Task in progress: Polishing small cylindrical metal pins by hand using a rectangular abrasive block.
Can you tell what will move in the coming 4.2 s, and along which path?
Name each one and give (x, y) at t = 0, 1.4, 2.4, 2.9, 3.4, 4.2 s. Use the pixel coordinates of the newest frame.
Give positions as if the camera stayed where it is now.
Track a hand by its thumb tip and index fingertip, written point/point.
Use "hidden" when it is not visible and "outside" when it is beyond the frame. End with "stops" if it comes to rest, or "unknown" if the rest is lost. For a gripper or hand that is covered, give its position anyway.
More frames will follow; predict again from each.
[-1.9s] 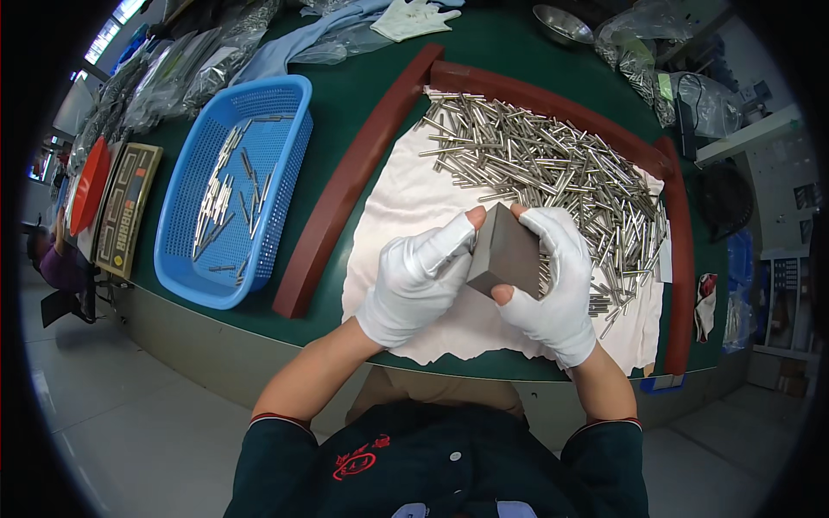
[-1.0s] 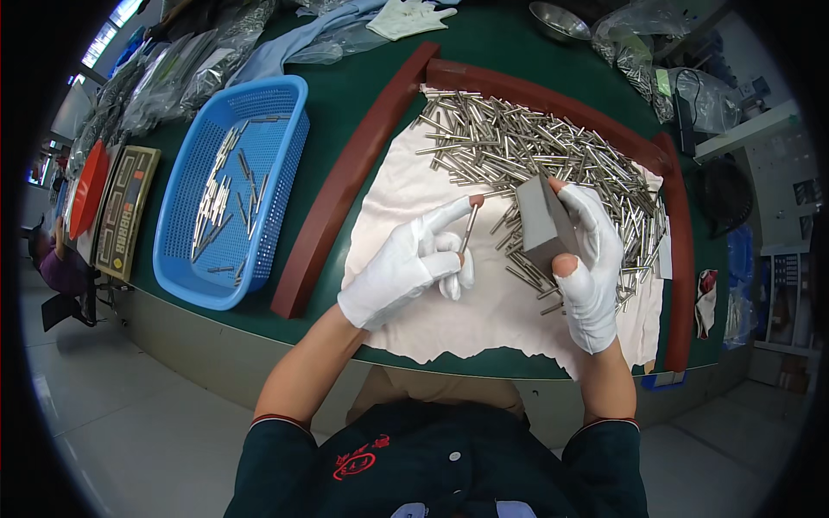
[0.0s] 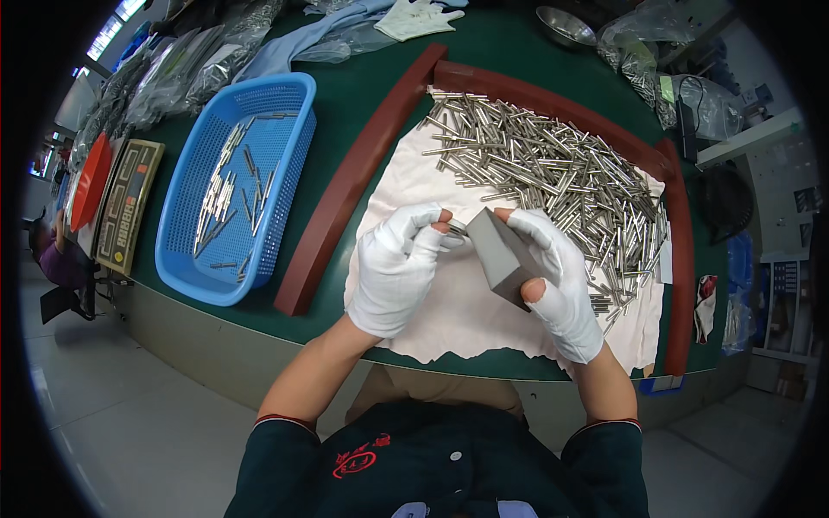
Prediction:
gray rectangular abrasive block: (504, 256) (506, 251) (514, 263) (513, 255) (527, 244) (516, 273)
small cylindrical metal pin: (457, 229) (469, 248) (474, 261) (480, 272) stops
left hand: (438, 225)/(436, 216) (455, 242)/(456, 236) (463, 252)/(464, 252) (469, 261)/(471, 260) (461, 238)/(466, 240) (473, 261)/(474, 261)
right hand: (508, 290)/(502, 214) (486, 294)/(510, 214) (501, 299)/(509, 223) (504, 292)/(508, 228) (516, 270)/(524, 215) (507, 307)/(504, 242)

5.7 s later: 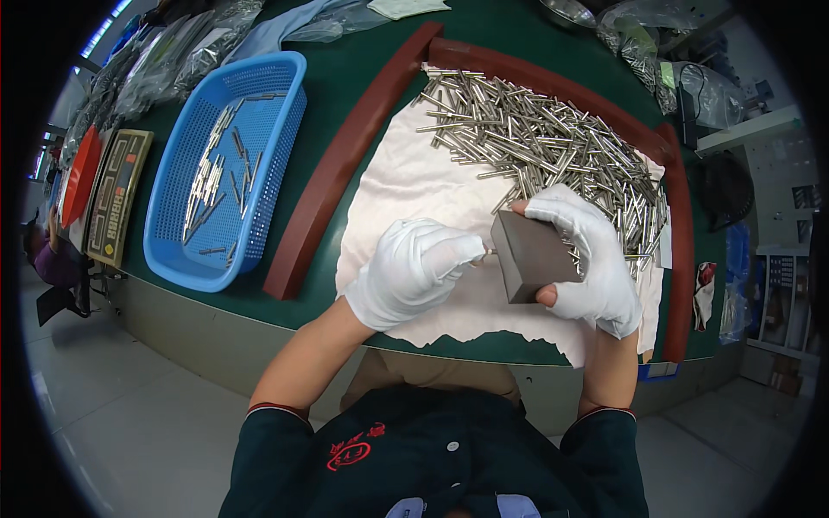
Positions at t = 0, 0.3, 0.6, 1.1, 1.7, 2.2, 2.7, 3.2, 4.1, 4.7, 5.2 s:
gray rectangular abrasive block: (532, 256) (523, 269) (518, 260) (524, 242) (521, 227) (522, 215) (526, 208) (551, 194) (578, 179) (561, 183) (554, 191)
small cylindrical metal pin: (490, 251) (486, 247) (482, 242) (475, 235) (479, 241) (486, 250) (484, 248) (484, 214) (504, 222) (499, 226) (497, 237)
left hand: (462, 254)/(473, 252) (465, 251)/(477, 247) (469, 249)/(475, 243) (461, 220)/(458, 220) (461, 231)/(465, 229) (464, 225)/(462, 223) (462, 220)/(462, 222) (457, 193)/(461, 196) (481, 234)/(492, 235) (486, 233)/(493, 245) (490, 248)/(496, 251)
right hand: (523, 299)/(518, 212) (520, 305)/(513, 223) (517, 310)/(510, 221) (511, 285)/(517, 202) (503, 265)/(522, 194) (502, 245)/(527, 188) (506, 235)/(531, 184) (606, 185)/(543, 164) (621, 175)/(586, 157) (608, 176)/(573, 159) (594, 184)/(564, 171)

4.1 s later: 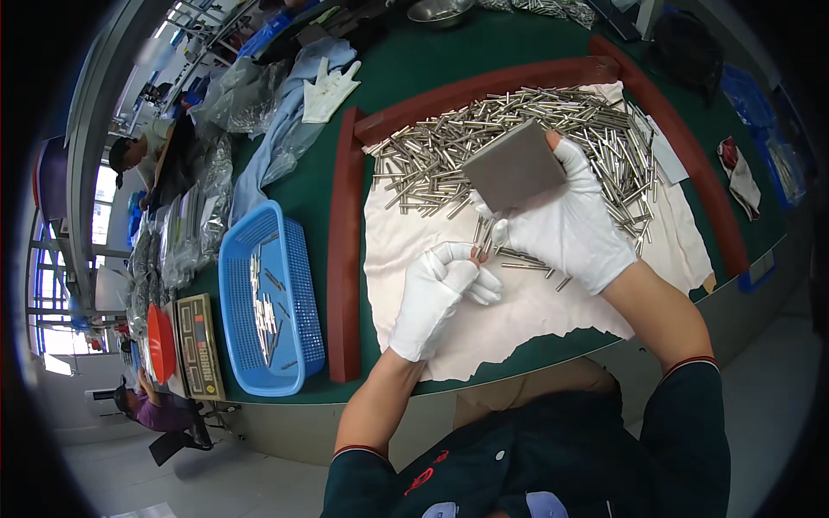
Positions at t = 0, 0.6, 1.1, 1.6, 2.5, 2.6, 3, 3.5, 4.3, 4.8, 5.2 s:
gray rectangular abrasive block: (513, 167) (499, 183) (490, 197) (489, 200) (521, 154) (517, 153) (523, 138) (529, 128) (529, 132) (511, 168) (485, 216)
small cylindrical metal pin: (483, 242) (479, 249) (483, 258) (483, 273) (361, 315) (268, 320) hidden hidden hidden hidden hidden
small cylindrical metal pin: hidden hidden hidden hidden hidden hidden hidden hidden hidden (415, 211) (448, 228)
left hand: (467, 264)/(481, 258) (470, 262)/(484, 267) (479, 272)/(491, 270) (475, 266)/(492, 271) (366, 324)/(371, 312) (278, 327)/(284, 316) (256, 315)/(250, 309) (468, 216)/(476, 205) (428, 225)/(434, 219) (416, 231)/(413, 194) (448, 259)/(433, 203)
right hand: (549, 133)/(507, 143) (536, 144)/(496, 154) (519, 166)/(490, 173) (518, 171)/(487, 173) (553, 123)/(506, 132) (553, 121)/(507, 130) (565, 110)/(520, 115) (569, 105)/(522, 112) (570, 108)/(523, 113) (543, 140)/(501, 147) (479, 244)/(481, 183)

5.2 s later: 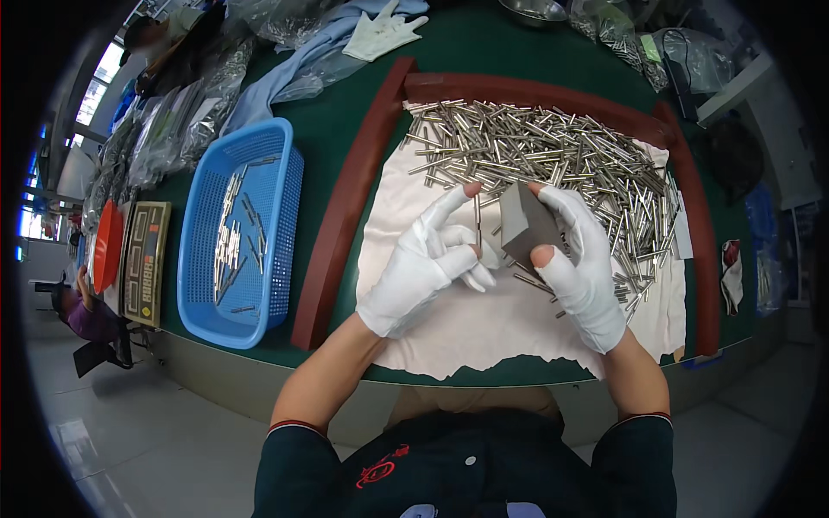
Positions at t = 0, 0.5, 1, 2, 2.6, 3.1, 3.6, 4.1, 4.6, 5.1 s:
gray rectangular abrasive block: (528, 227) (514, 240) (510, 250) (518, 237) (526, 219) (514, 230) (525, 212) (514, 224) (520, 219) (516, 229)
small cylindrical metal pin: (478, 221) (487, 222) (485, 226) (482, 233) (481, 238) (473, 225) (475, 233) (474, 230) (473, 241) (476, 245)
left hand: (471, 254)/(468, 189) (476, 266)/(483, 199) (474, 264)/(474, 207) (478, 263)/(473, 205) (482, 265)/(466, 199) (480, 264)/(456, 200) (485, 259)/(450, 199) (484, 260)/(451, 201) (478, 265)/(447, 197) (483, 274)/(451, 201)
right hand: (520, 254)/(531, 192) (490, 284)/(528, 204) (488, 297)/(521, 205) (497, 275)/(522, 206) (503, 246)/(532, 196) (492, 257)/(521, 205) (502, 232)/(536, 193) (492, 245)/(524, 203) (491, 247)/(526, 199) (496, 253)/(530, 200)

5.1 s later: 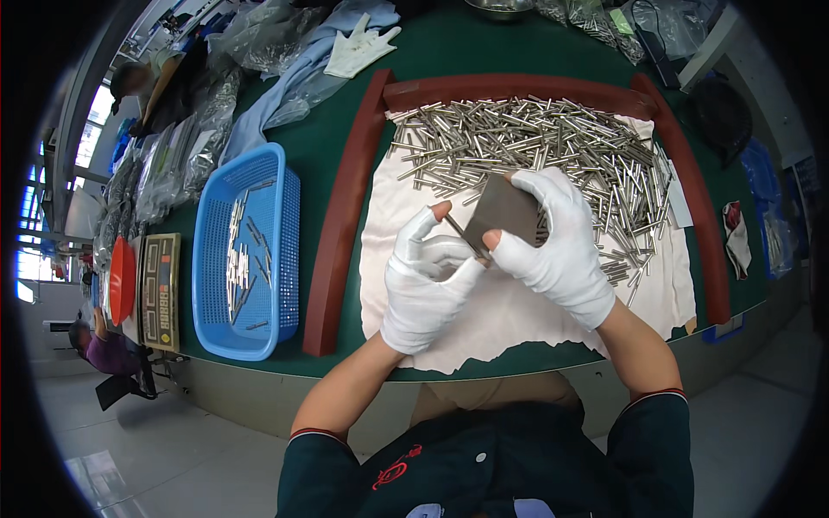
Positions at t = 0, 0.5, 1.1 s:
left hand: (476, 264)/(436, 199) (477, 257)/(437, 196) (475, 261)/(457, 196)
right hand: (484, 242)/(512, 186) (490, 228)/(521, 182) (501, 243)/(519, 191)

